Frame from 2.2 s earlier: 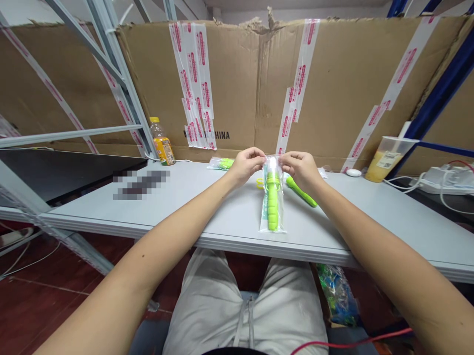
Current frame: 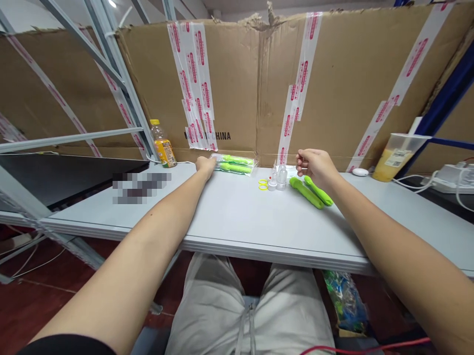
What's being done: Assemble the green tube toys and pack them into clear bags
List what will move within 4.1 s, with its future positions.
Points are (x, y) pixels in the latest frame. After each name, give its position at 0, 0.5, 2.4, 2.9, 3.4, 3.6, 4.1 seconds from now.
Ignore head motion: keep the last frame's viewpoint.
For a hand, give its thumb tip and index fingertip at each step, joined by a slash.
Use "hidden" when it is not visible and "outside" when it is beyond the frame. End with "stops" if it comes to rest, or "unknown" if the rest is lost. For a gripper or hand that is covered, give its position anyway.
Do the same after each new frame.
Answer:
right hand: (298, 153)/(299, 158) (301, 153)/(304, 157) (324, 174)/(328, 183) (328, 168)/(331, 179) (306, 169)/(313, 175) (298, 171)/(305, 176) (308, 172)/(317, 176)

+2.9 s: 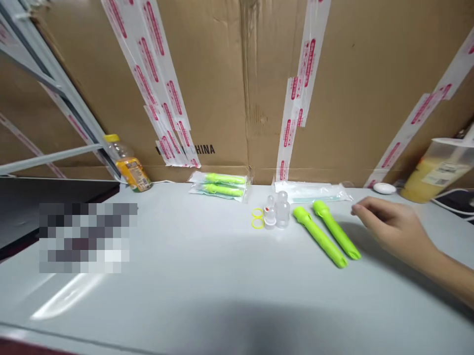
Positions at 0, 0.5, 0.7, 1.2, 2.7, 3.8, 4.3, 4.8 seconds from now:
green plastic tube: (337, 230) (337, 230) (337, 230) (337, 232) (305, 255) (315, 249) (316, 271) (300, 260)
yellow ring: (257, 224) (257, 224) (257, 224) (263, 228) (282, 229) (284, 204) (274, 225) (276, 239)
right hand: (356, 210)/(361, 223) (323, 209)/(334, 218) (310, 211)/(321, 219) (324, 207)/(337, 213) (296, 264)/(276, 240) (295, 225)/(297, 203) (298, 265)/(278, 207) (282, 258)/(273, 217)

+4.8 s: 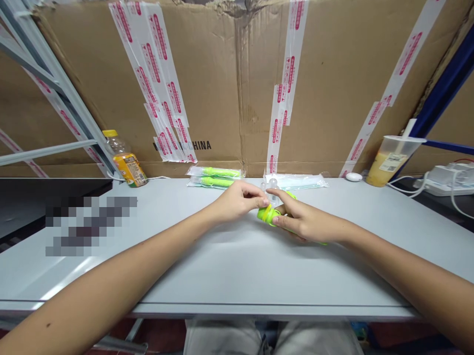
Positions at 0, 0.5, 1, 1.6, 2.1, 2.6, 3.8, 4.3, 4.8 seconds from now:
green plastic tube: (285, 222) (284, 202) (287, 206) (286, 210) (295, 220) (291, 212) (303, 205) (292, 205) (293, 203)
yellow ring: (267, 212) (271, 195) (274, 202) (274, 200) (275, 205) (273, 200) (287, 186) (279, 198) (279, 196)
small translucent white insert: hidden hidden hidden hidden hidden hidden (264, 201) (262, 202) (251, 181)
left hand: (274, 202)/(267, 211) (270, 196)/(271, 186) (277, 207)/(279, 198) (279, 209)/(279, 197) (275, 207)/(279, 204) (274, 201)/(271, 196) (261, 211)/(271, 198) (265, 214)/(263, 195) (257, 186)/(242, 174)
right hand: (272, 218)/(264, 193) (278, 203)/(273, 185) (279, 209)/(276, 194) (277, 205)/(275, 192) (280, 205)/(273, 195) (279, 208)/(276, 196) (290, 193)/(285, 183) (282, 207)/(277, 197) (283, 205)/(277, 194)

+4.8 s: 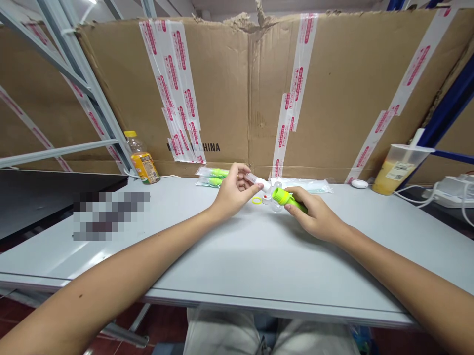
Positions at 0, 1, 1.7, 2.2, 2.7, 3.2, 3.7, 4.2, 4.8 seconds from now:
green plastic tube: (296, 205) (311, 203) (305, 205) (304, 207) (300, 222) (297, 221) (296, 217) (298, 223) (298, 223)
yellow ring: (283, 197) (304, 179) (297, 185) (295, 186) (283, 205) (282, 204) (283, 200) (280, 208) (279, 210)
small translucent white insert: (257, 181) (299, 160) (290, 168) (288, 169) (271, 194) (270, 194) (272, 188) (268, 200) (266, 202)
clear plastic cap: (279, 200) (279, 200) (270, 208) (271, 209) (254, 177) (265, 189) (267, 183) (261, 196) (260, 198)
left hand: (263, 186)/(249, 175) (273, 209)/(286, 190) (272, 224)/(276, 203) (275, 226)/(276, 202) (265, 184)/(243, 168) (275, 198)/(257, 181) (274, 189)/(266, 187) (273, 209)/(270, 195) (265, 209)/(266, 197)
right hand: (287, 206)/(282, 195) (301, 185)/(302, 165) (295, 192)/(293, 171) (293, 194)/(291, 173) (284, 212)/(275, 194) (282, 211)/(276, 190) (283, 207)/(276, 188) (283, 214)/(272, 196) (282, 216)/(273, 200)

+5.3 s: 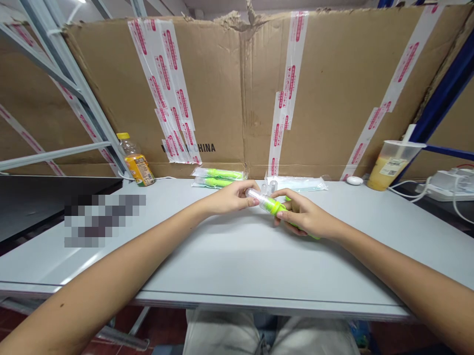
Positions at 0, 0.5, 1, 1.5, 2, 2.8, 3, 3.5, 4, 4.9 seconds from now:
green plastic tube: (292, 219) (283, 220) (281, 220) (281, 214) (278, 213) (286, 216) (280, 211) (300, 216) (267, 174) (261, 176)
yellow ring: (276, 207) (270, 216) (268, 218) (271, 212) (272, 212) (276, 212) (273, 209) (275, 211) (248, 180) hidden
clear plastic cap: (257, 196) (253, 209) (254, 215) (257, 211) (262, 212) hidden hidden hidden hidden hidden
clear plastic bag: (298, 183) (298, 183) (298, 183) (298, 183) (298, 183) (298, 183) (298, 183) (298, 183) (293, 183) (312, 171)
left hand: (264, 203)/(260, 201) (264, 219)/(261, 219) (265, 229)/(266, 219) (268, 221)/(264, 214) (266, 222)/(262, 214) (271, 217)/(267, 209) (268, 218)/(266, 209) (267, 218)/(267, 209) (249, 189)/(245, 177) (245, 189)/(242, 179)
right hand: (277, 214)/(271, 201) (274, 224)/(269, 213) (275, 226)/(271, 214) (278, 213)/(275, 205) (278, 214)/(288, 224) (279, 211)/(296, 226) (279, 212)/(289, 222) (282, 212)/(298, 221) (299, 192)/(294, 179) (301, 179)/(300, 163)

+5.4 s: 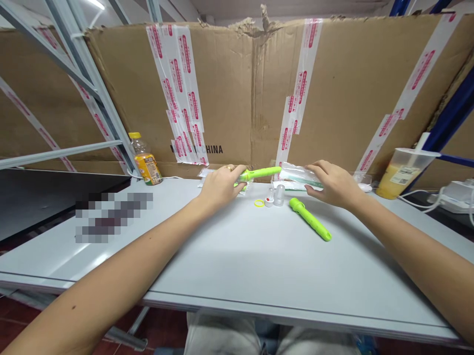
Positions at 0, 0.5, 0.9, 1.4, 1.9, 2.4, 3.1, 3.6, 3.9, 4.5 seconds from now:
green plastic tube: (261, 174) (268, 178) (277, 181) (284, 187) (287, 189) (289, 188) (290, 192) (291, 197) (292, 195) (277, 238)
clear plastic cap: hidden hidden (247, 181) (250, 180) (257, 183) (261, 182) (268, 185) (272, 194) (272, 188) (267, 190)
clear plastic bag: (315, 178) (299, 186) (295, 184) (297, 190) (297, 190) (297, 189) (296, 192) (296, 197) (295, 195) (278, 237)
left hand: (242, 183)/(244, 173) (248, 184)/(251, 171) (258, 190)/(250, 177) (259, 188)/(253, 169) (258, 189)/(258, 180) (259, 185)/(264, 178) (263, 189)/(266, 181) (271, 195)/(264, 190) (265, 182)/(258, 177) (270, 184)/(265, 185)
right hand: (308, 184)/(304, 169) (297, 195)/(289, 176) (298, 191)/(289, 174) (294, 195)/(287, 180) (294, 197)/(287, 181) (293, 192)/(286, 181) (287, 199)/(283, 183) (281, 203)/(283, 186) (282, 199)/(286, 186) (261, 199)/(271, 198)

